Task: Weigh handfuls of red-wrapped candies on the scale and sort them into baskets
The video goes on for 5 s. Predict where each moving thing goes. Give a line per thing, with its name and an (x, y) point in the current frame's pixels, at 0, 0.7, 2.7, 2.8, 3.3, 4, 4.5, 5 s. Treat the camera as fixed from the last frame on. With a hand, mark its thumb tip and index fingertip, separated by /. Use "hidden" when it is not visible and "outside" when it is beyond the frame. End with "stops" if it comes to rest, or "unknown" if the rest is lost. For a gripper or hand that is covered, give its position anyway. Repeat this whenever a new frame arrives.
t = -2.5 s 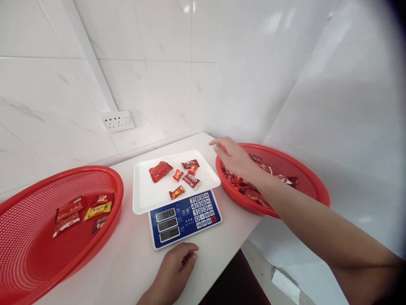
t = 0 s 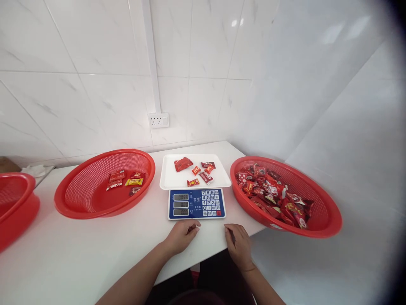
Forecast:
red perforated plastic basket: (105, 183) (105, 183) hidden (84, 190) (88, 189) stops
large plain red candy packet: (183, 164) (183, 164) (183, 164) (183, 164) (183, 164) (131, 161) (112, 192) (112, 192)
right hand: (227, 229)/(224, 227) (227, 229)/(224, 226) (231, 231)/(224, 226) (231, 231)/(224, 225) (230, 231)/(224, 226) (225, 220)/(220, 220) stops

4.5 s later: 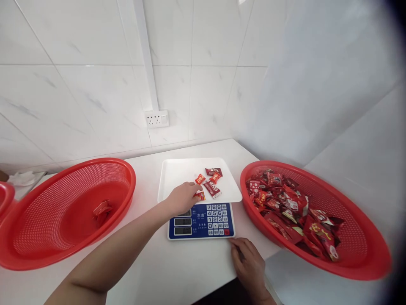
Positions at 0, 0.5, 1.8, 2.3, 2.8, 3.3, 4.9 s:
small orange-red candy: (200, 179) (199, 180) (135, 172) hidden hidden hidden hidden
bunch of three red-wrapped candies: (213, 180) (213, 180) (213, 180) (215, 177) (216, 176) (167, 163) hidden
left hand: (199, 195)/(203, 191) (195, 182)/(200, 182) (144, 174)/(146, 165) (216, 190)/(225, 189) (222, 181)/(219, 175) (174, 167)/(171, 161) unknown

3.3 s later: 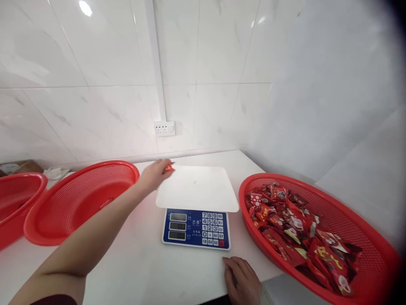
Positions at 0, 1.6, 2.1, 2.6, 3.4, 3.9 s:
red candy packet with white flower pattern: hidden hidden hidden (269, 186) (185, 177) (185, 177)
right hand: (228, 266)/(223, 260) (229, 264)/(222, 258) (263, 206)/(256, 196) (266, 194)/(266, 195) (251, 222)/(247, 196) (258, 231)/(244, 204)

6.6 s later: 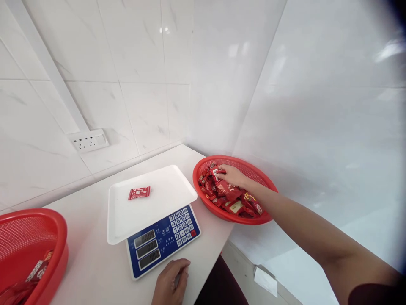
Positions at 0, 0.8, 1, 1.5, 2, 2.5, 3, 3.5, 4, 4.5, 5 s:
red candy packet with white label: hidden (174, 180) (154, 192) stops
large red and white candy packet: hidden hidden hidden hidden hidden (224, 199) (228, 184) (232, 192) (215, 179) (171, 183) (171, 183)
small dark red candy packet: hidden (185, 182) (175, 181) hidden hidden hidden hidden hidden hidden hidden hidden
right hand: (217, 175)/(216, 172) (183, 175)/(181, 170) (169, 179)/(166, 172) (194, 172)/(191, 169) (236, 213)/(217, 198) (232, 207)/(221, 201) (233, 172)/(233, 176) (230, 181)/(230, 182) (219, 173)/(215, 167) (207, 199)/(203, 197) (225, 213)/(212, 205)

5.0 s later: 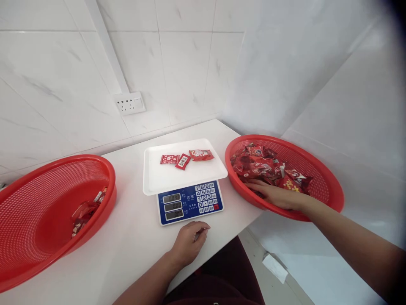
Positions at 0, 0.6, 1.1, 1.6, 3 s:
small red candy with yellow label: hidden hidden (266, 171) (186, 169) (186, 169)
small orange-red candy: hidden hidden hidden (213, 168) (204, 233)
left hand: (205, 231)/(210, 229) (206, 229)/(210, 228) (206, 229)/(210, 229) (204, 231)/(210, 230) (207, 237)/(208, 247)
right hand: (255, 197)/(240, 185) (249, 191)/(239, 189) (260, 164)/(255, 165) (204, 154)/(202, 149) (206, 227)/(205, 236)

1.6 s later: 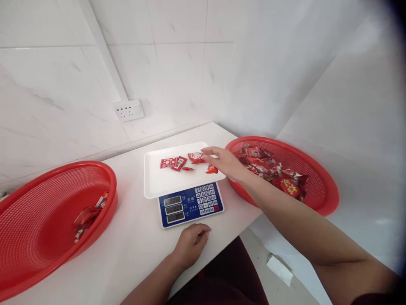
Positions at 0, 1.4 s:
small orange-red candy: (212, 169) (206, 234)
left hand: (206, 233)/(212, 231) (209, 238)/(210, 248)
right hand: (203, 156)/(201, 152) (207, 228)/(207, 237)

